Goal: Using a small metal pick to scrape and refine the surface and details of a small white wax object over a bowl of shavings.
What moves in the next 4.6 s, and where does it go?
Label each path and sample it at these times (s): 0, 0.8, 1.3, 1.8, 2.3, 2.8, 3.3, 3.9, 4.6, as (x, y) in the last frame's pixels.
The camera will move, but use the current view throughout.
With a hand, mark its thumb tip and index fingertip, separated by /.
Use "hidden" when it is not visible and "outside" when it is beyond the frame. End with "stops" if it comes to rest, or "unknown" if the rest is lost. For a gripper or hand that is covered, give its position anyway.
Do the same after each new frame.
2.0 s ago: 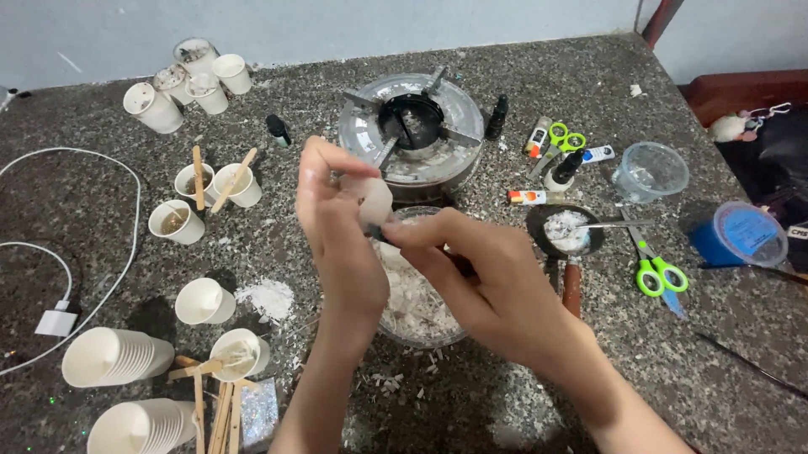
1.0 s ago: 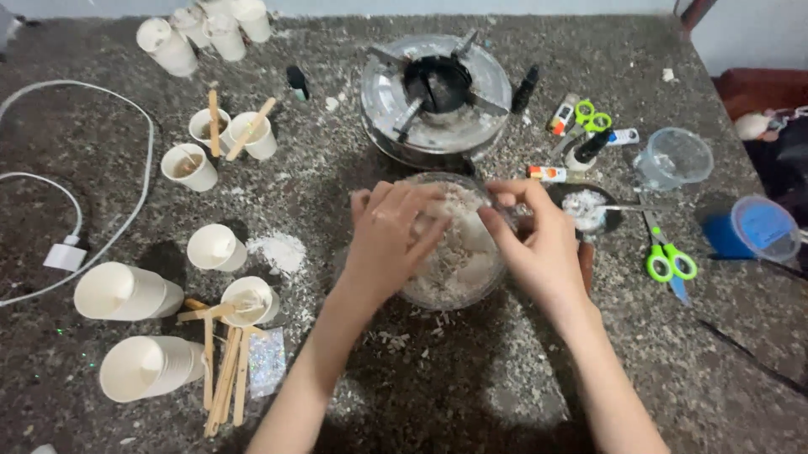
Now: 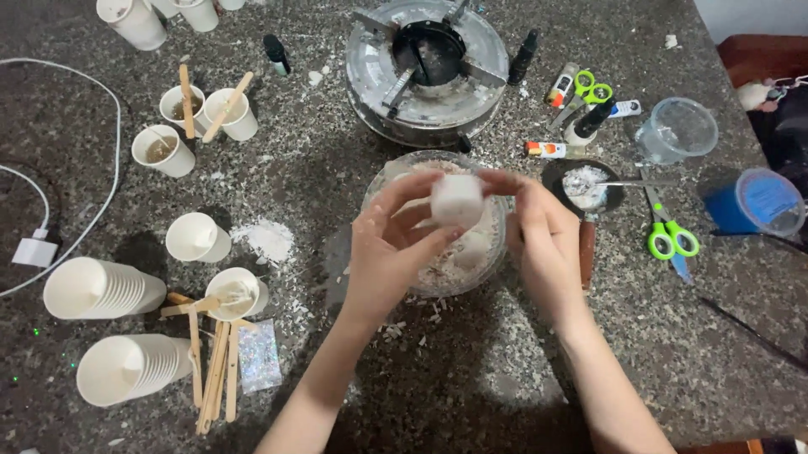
small white wax piece: (457, 201) (435, 219) (433, 222) (430, 213) (429, 219) (434, 225) (425, 204) (433, 218) (435, 221)
small metal pick: (507, 203) (460, 237) (462, 220) (451, 238) (453, 239) (463, 222) (468, 208) (464, 217) (466, 220)
left hand: (466, 233)/(443, 174) (441, 247)/(430, 197) (438, 249)/(427, 199) (435, 243)/(421, 190) (434, 248)/(423, 197) (438, 249)/(429, 199) (435, 225)/(417, 181) (438, 242)/(423, 195) (436, 246)/(423, 196)
right hand: (520, 189)/(484, 177) (470, 245)/(456, 199) (476, 233)/(454, 204) (466, 246)/(445, 198) (468, 250)/(449, 206) (476, 241)/(455, 215) (476, 221)/(449, 190) (476, 225)/(452, 198) (479, 234)/(452, 207)

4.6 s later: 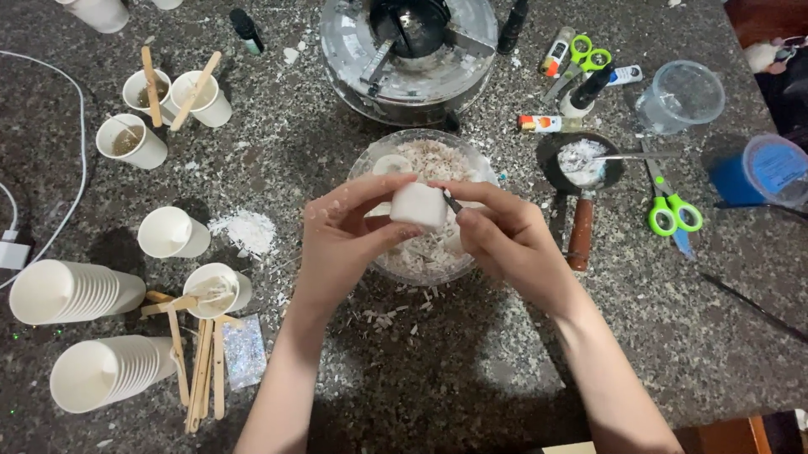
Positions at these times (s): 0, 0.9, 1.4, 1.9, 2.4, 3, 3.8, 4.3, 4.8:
small metal pick: (453, 203) (443, 220) (453, 208) (435, 237) (436, 237) (438, 233) (446, 217) (434, 229) (439, 231)
right hand: (467, 217)/(438, 189) (459, 228)/(439, 206) (469, 221)/(445, 203) (451, 242)/(424, 195) (452, 244)/(429, 197) (456, 238)/(434, 204) (462, 227)/(439, 208) (449, 236)/(421, 188) (458, 240)/(431, 199)

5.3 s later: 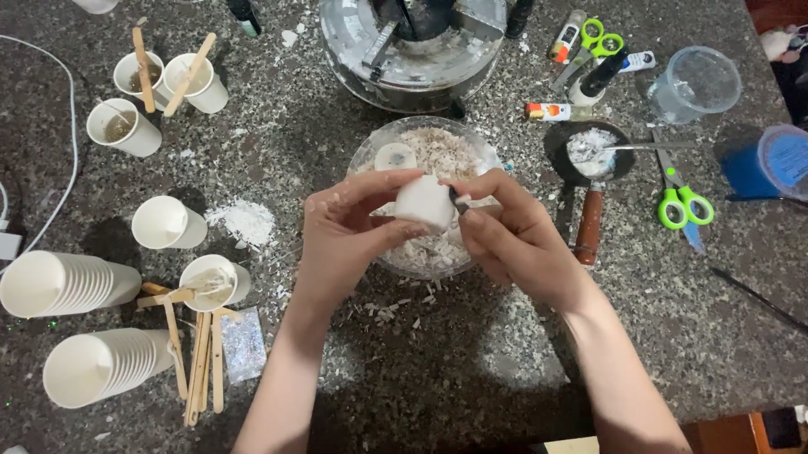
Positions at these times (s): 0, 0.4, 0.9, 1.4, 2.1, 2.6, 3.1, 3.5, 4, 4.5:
small white wax piece: (424, 203) (414, 184) (412, 189) (412, 194) (407, 192) (414, 197) stops
small metal pick: (458, 202) (465, 185) (442, 212) (442, 211) (438, 222) (447, 208) (441, 220) (449, 229) (443, 228) (442, 220)
right hand: (474, 217)/(452, 200) (463, 199)/(443, 164) (457, 216)/(445, 152) (453, 218)/(439, 173) (450, 230)/(429, 171) (455, 216)/(436, 175) (455, 230)/(433, 167) (465, 241)/(431, 174) (459, 237)/(430, 175) (454, 232)/(431, 179)

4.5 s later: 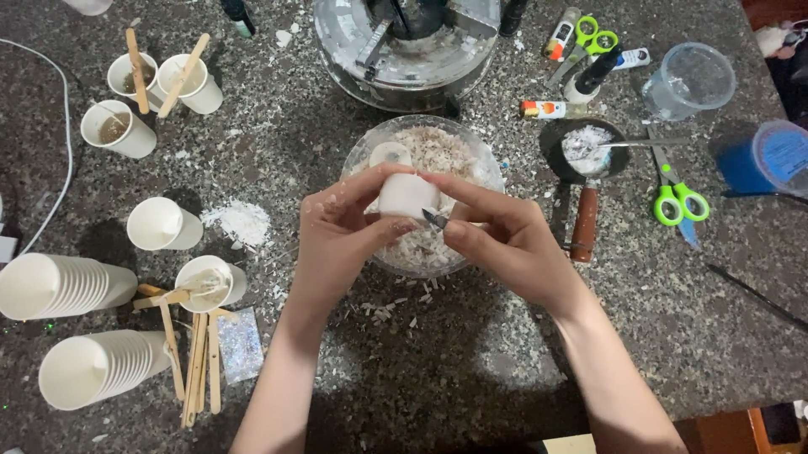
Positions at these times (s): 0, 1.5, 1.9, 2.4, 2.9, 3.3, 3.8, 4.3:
small metal pick: (436, 219) (457, 189) (425, 212) (433, 213) (432, 207) (421, 227) (428, 227) (429, 210)
left hand: (415, 221)/(410, 174) (404, 203)/(401, 157) (410, 214)/(394, 166) (412, 219)/(400, 170) (411, 222)/(403, 173) (401, 217)/(391, 165) (410, 227)/(400, 176) (409, 223)/(402, 175)
right hand: (448, 231)/(425, 178) (470, 194)/(437, 158) (444, 226)/(436, 224) (454, 230)/(447, 232) (450, 221)/(446, 221) (439, 237)/(430, 239) (450, 242)/(453, 246) (447, 221)/(449, 230)

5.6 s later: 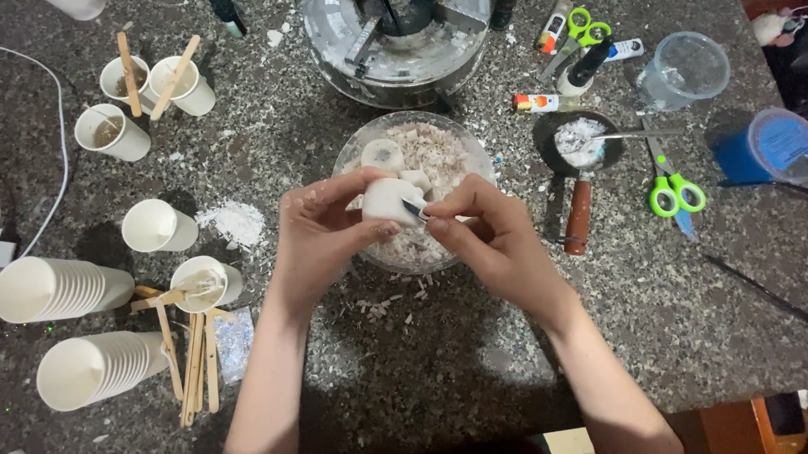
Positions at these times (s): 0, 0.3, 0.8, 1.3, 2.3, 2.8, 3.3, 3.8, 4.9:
small metal pick: (417, 212) (414, 224) (416, 206) (415, 219) (421, 216) (418, 228) (420, 217) (418, 222) (428, 195)
right hand: (431, 225)/(432, 227) (435, 237)/(433, 240) (434, 223)/(428, 222) (436, 235)/(435, 239) (436, 227)/(437, 230) (440, 241)/(438, 246) (437, 231)/(437, 234) (437, 235)/(430, 233) (441, 204)/(445, 221)

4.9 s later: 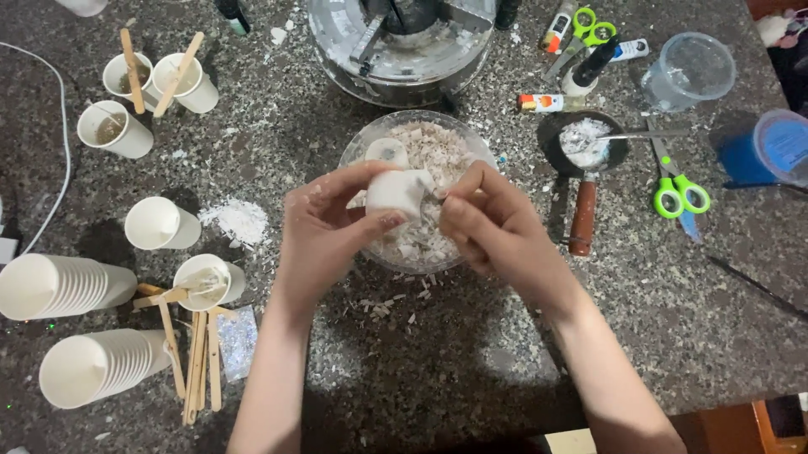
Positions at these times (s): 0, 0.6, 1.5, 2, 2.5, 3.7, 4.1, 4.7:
small metal pick: (434, 194) (456, 173) (416, 214) (419, 221) (425, 203) (417, 209) (415, 219) (420, 208)
left hand: (400, 216)/(394, 174) (395, 207)/(389, 161) (410, 224)/(394, 173) (413, 231)/(398, 176) (411, 229)/(398, 177) (418, 228)/(394, 178) stops
right hand: (447, 203)/(451, 220) (469, 180)/(474, 196) (435, 225)/(430, 221) (441, 231)/(433, 229) (442, 217)/(437, 213) (432, 221)/(428, 220) (432, 228)/(431, 223) (439, 218)/(433, 213)

